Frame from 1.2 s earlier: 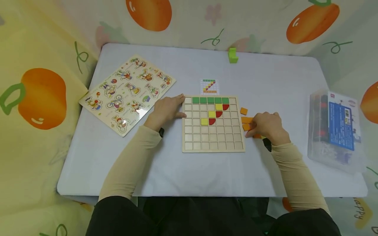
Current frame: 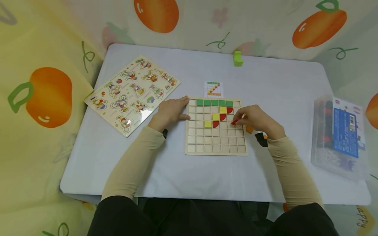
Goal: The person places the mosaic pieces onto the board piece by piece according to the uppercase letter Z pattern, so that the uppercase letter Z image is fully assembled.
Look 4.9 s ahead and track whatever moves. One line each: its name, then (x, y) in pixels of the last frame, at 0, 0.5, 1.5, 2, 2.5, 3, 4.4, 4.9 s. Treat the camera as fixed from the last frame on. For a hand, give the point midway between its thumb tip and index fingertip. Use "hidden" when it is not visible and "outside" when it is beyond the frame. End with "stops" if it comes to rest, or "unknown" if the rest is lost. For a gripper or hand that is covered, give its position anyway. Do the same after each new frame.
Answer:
red quarter-circle tile: (234, 123) (209, 132) stops
yellow square tile: (271, 140) (271, 140) (271, 140) (271, 140) (274, 140) (264, 126) (199, 132) (200, 132)
right hand: (231, 124) (206, 131) (221, 125) (244, 125) (267, 139) (262, 128) (196, 133) (234, 115)

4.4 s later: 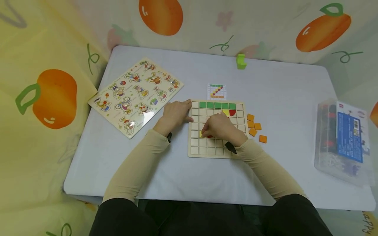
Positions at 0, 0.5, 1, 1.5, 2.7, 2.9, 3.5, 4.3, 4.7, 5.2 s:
orange square tile: (250, 117) (250, 117) (250, 117) (251, 115) (202, 142) stops
orange square tile: (251, 125) (251, 125) (251, 125) (251, 125) (251, 125) (251, 125) (251, 126) (251, 128) (253, 122) (227, 127)
right hand: (199, 135) (236, 117) (245, 115) (246, 115) (199, 142) (198, 143) (234, 124) (245, 128) (248, 122) (224, 126)

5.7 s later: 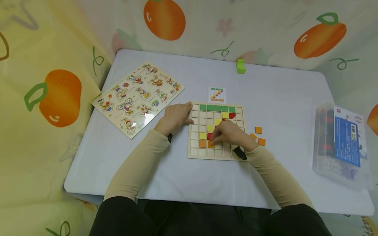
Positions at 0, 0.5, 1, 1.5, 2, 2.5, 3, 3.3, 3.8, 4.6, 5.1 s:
orange square tile: (259, 130) (259, 130) (259, 131) (258, 131) (251, 124) (227, 133) (219, 144) stops
orange square tile: (253, 136) (253, 136) (253, 136) (253, 136) (253, 136) (253, 136) hidden hidden hidden (251, 137) (248, 130)
right hand: (208, 142) (206, 144) (235, 128) (254, 131) (249, 125) (225, 132) (216, 143) (215, 144) (226, 134) (246, 137) (244, 131)

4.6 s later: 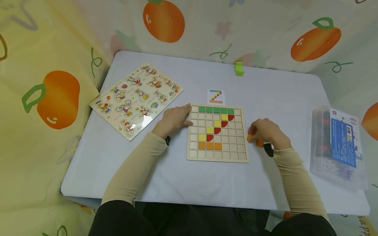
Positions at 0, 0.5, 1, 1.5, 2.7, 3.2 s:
orange square tile: (250, 138) (247, 132) (227, 144) stops
orange square tile: (260, 144) (260, 144) hidden hidden (260, 143) (241, 135)
right hand: (245, 138) (243, 132) (223, 143) (222, 145) (257, 145) (239, 135)

